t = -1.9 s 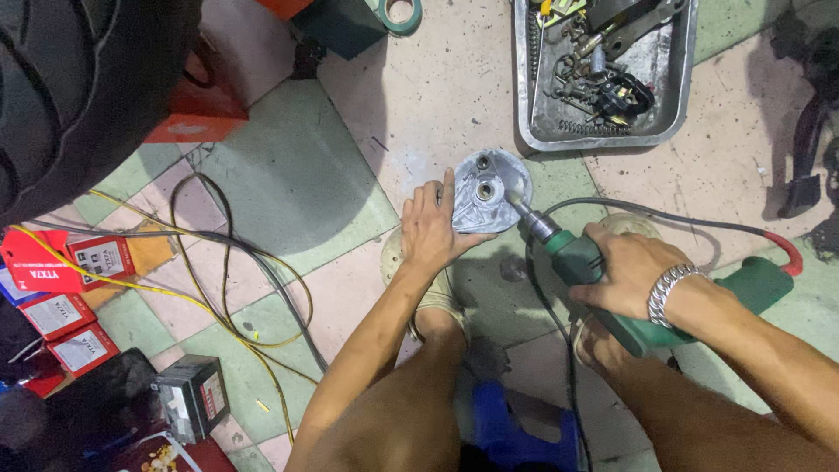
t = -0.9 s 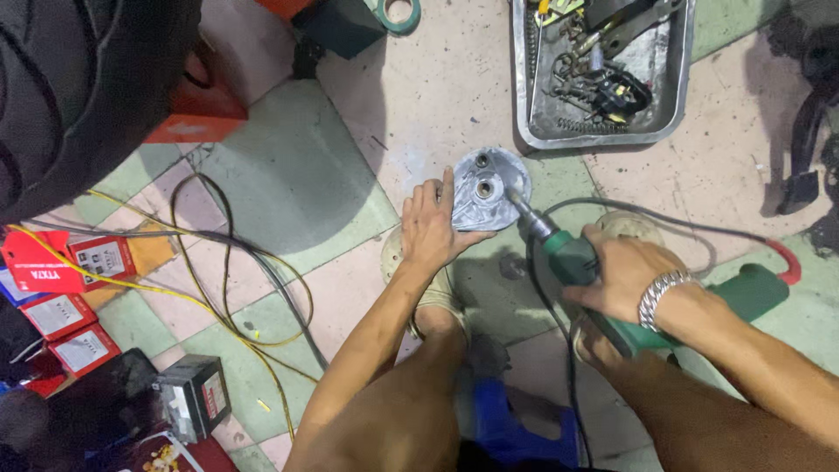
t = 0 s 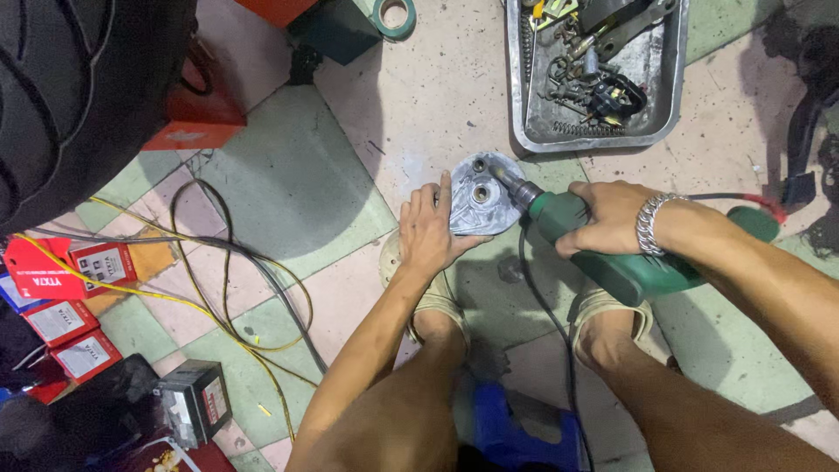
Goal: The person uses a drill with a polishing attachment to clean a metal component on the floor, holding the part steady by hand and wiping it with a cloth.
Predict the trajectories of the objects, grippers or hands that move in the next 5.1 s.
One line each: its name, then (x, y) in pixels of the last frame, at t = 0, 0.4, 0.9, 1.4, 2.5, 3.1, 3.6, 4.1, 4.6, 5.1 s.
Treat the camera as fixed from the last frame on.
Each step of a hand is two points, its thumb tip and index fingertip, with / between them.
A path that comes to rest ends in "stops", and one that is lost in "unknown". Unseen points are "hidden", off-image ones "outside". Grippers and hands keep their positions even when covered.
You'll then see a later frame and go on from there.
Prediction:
green corded electric drill: (610, 246) (600, 258) (609, 245) (615, 242) (611, 297) (601, 315) (605, 309) stops
round silver metal brake plate: (485, 195) (486, 196) (486, 199) (491, 200) (497, 209) stops
wire brush drill attachment: (499, 173) (493, 184) (502, 171) (505, 172) (541, 174) (501, 226) (510, 211) (501, 215) (513, 205) (519, 199)
left hand: (491, 246)/(442, 172) (491, 244)/(444, 174) (490, 251)/(445, 174) (487, 251)/(448, 173) (474, 228)/(460, 210) (476, 229)/(471, 215) stops
right hand: (563, 253)/(573, 204) (554, 268)/(568, 225) (562, 254)/(575, 201) (575, 253)/(581, 205) (567, 299)/(587, 252) (562, 333)/(571, 260) (565, 325)/(579, 256) (565, 325)/(570, 260) (564, 317)/(572, 259) (557, 311)/(567, 254)

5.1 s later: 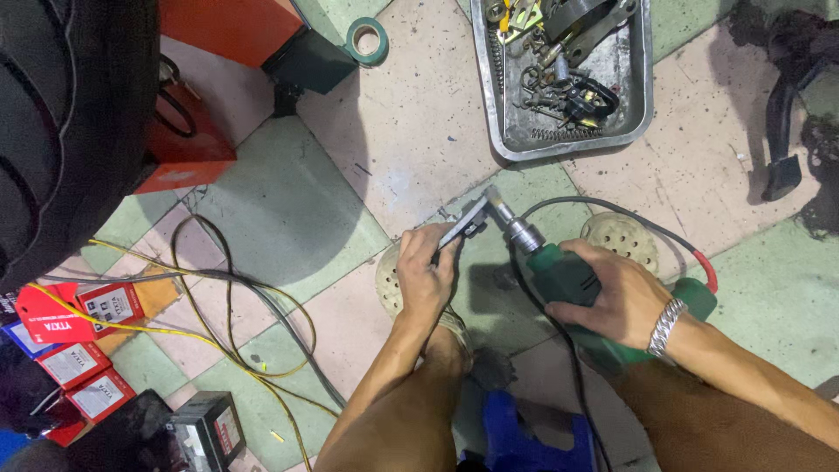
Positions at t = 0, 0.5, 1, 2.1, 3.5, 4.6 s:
green corded electric drill: (590, 302) (587, 307) (583, 311) (665, 239) (689, 230) (665, 237)
round silver metal brake plate: (464, 219) (466, 219) (471, 212) (445, 217) stops
wire brush drill attachment: (498, 205) (486, 218) (478, 238) (599, 49) (661, 27) (634, 48)
left hand: (457, 240)/(451, 225) (458, 238)/(454, 222) (461, 235)/(459, 219) (593, 279)/(591, 218) (617, 300)/(626, 253) (614, 303)/(608, 245)
right hand: (545, 313)/(552, 255) (552, 327)/(556, 258) (554, 338)/(552, 259) (687, 208)/(621, 173) (765, 166)/(638, 166) (725, 173)/(616, 186)

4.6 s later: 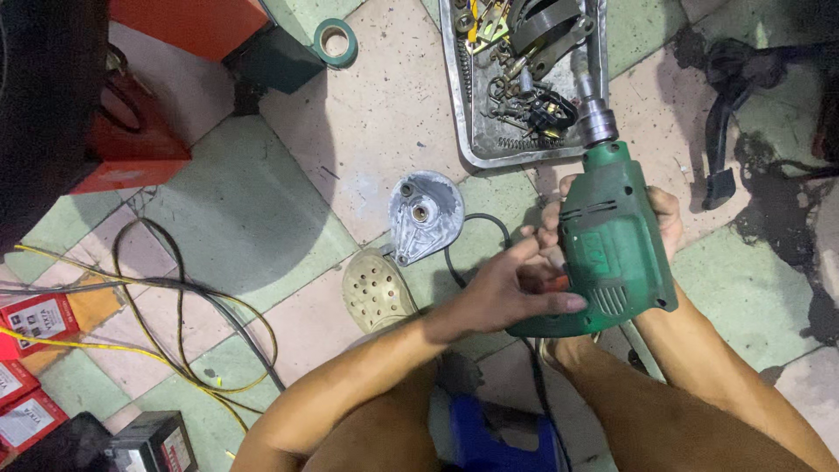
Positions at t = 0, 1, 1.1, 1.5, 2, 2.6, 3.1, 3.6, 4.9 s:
green corded electric drill: (611, 243) (614, 235) (613, 235) (616, 226) (627, 226) (545, 284) (546, 289) (539, 296) (539, 296)
wire brush drill attachment: (582, 73) (599, 72) (592, 70) (582, 68) (539, 61) (455, 195) (453, 223) (440, 227) (446, 226)
left hand: (570, 304)/(561, 252) (547, 312)/(563, 280) (545, 307)/(564, 277) (539, 309)/(550, 257) (407, 247)/(379, 241) (432, 234)/(420, 214) (430, 234)/(432, 212) (425, 238)/(423, 214) (425, 231)/(422, 212)
right hand: (659, 185)/(568, 196) (665, 186)/(586, 187) (662, 183)/(581, 179) (668, 178)/(583, 177) (618, 209)/(595, 176) (524, 307)/(523, 236) (525, 322)/(523, 248) (513, 323)/(506, 253) (512, 321)/(511, 251)

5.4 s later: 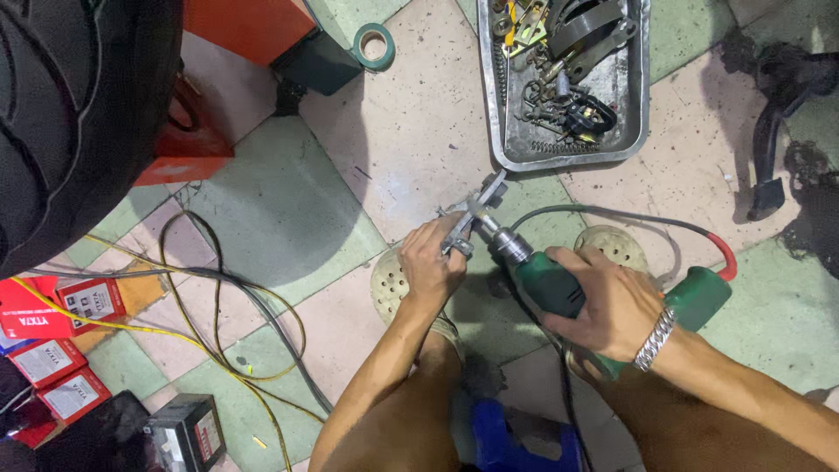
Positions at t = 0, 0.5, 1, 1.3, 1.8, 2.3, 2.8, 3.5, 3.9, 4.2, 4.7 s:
green corded electric drill: (572, 298) (572, 301) (571, 305) (570, 307) (567, 328) (576, 310) (571, 313) (567, 312) (566, 307) (566, 302) (570, 312)
round silver metal brake plate: (475, 212) (473, 214) (474, 215) (475, 216) (466, 213) (434, 224) (448, 221) stops
wire brush drill attachment: (481, 215) (485, 218) (477, 228) (474, 230) (451, 262) (485, 219) (475, 234) (471, 231) (473, 225) (477, 218) hidden
left hand: (459, 233)/(457, 216) (455, 237)/(455, 215) (455, 236)/(457, 217) (460, 236)/(458, 216) (457, 230)/(451, 214) (438, 231)/(426, 213) (443, 233)/(445, 211) (443, 234)/(447, 213) (441, 235)/(447, 212) (441, 237)/(445, 212) (437, 236)/(436, 212)
right hand: (542, 322)/(547, 248) (543, 323)/(544, 257) (542, 330)/(540, 261) (543, 332)/(539, 266) (543, 360)/(527, 274) (547, 337)/(551, 257) (548, 342)/(547, 266) (543, 338)/(543, 265) (539, 333)/(539, 266) (535, 328)/(540, 259) (544, 339)/(546, 263)

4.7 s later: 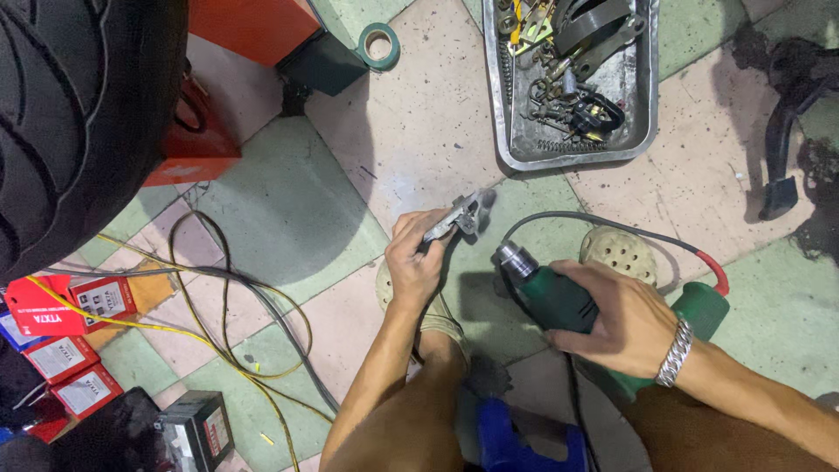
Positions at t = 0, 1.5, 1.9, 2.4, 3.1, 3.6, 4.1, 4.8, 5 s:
green corded electric drill: (579, 312) (646, 261) (634, 271) (620, 281) (621, 284) (598, 299) (607, 305) (589, 323) (590, 317)
round silver metal brake plate: (455, 218) (424, 210) stops
wire brush drill attachment: hidden (505, 189) (505, 189) (505, 189) (505, 189) (505, 189) (508, 198) (515, 246) (518, 238)
left hand: (444, 235)/(443, 212) (597, 356)/(598, 284) (593, 351)/(590, 284) (571, 359)/(576, 306) (583, 307)/(584, 307) (516, 240)/(520, 231) (509, 210)/(499, 192) (511, 263)/(521, 240) (525, 264)/(532, 247)
right hand: (553, 340)/(555, 262) (690, 221)/(610, 212) (651, 244)/(609, 231) (642, 275)/(595, 246) (646, 280)/(601, 232) (607, 294)/(570, 255) (623, 317)/(572, 266) (606, 358)/(551, 293) (612, 356)/(552, 296)

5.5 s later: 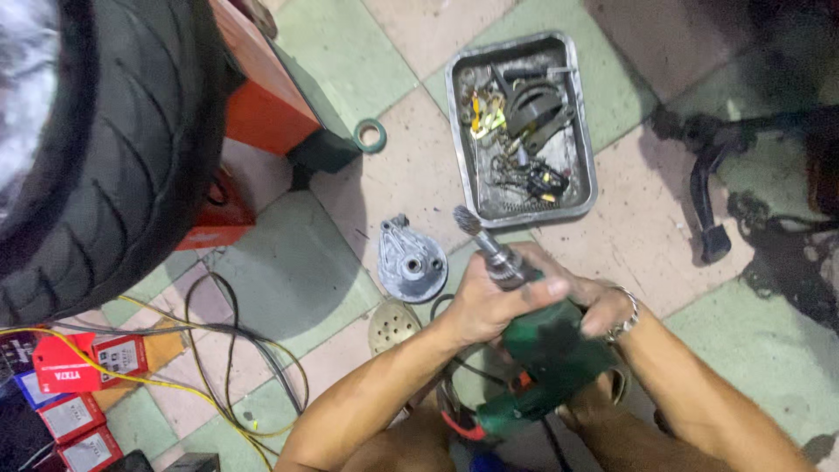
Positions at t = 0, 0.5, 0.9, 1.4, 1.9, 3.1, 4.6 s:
green corded electric drill: (544, 341) (529, 272) (519, 275) (518, 282) (510, 271) (561, 302) (572, 295)
wire brush drill attachment: (472, 226) (401, 214) (381, 211) (376, 213) (371, 199) (525, 180) (566, 173)
left hand: (567, 300)/(564, 300) (495, 223)/(493, 233) (468, 208)/(462, 240) (457, 209)/(452, 246) (448, 200)/(442, 226) (523, 396)/(533, 333) (516, 352)/(532, 325)
right hand: (588, 322)/(510, 268) (569, 319)/(526, 306) (550, 325)/(533, 323) (533, 340)/(515, 331) (521, 324)/(513, 317) (584, 262)/(522, 263) (605, 257)/(551, 250)

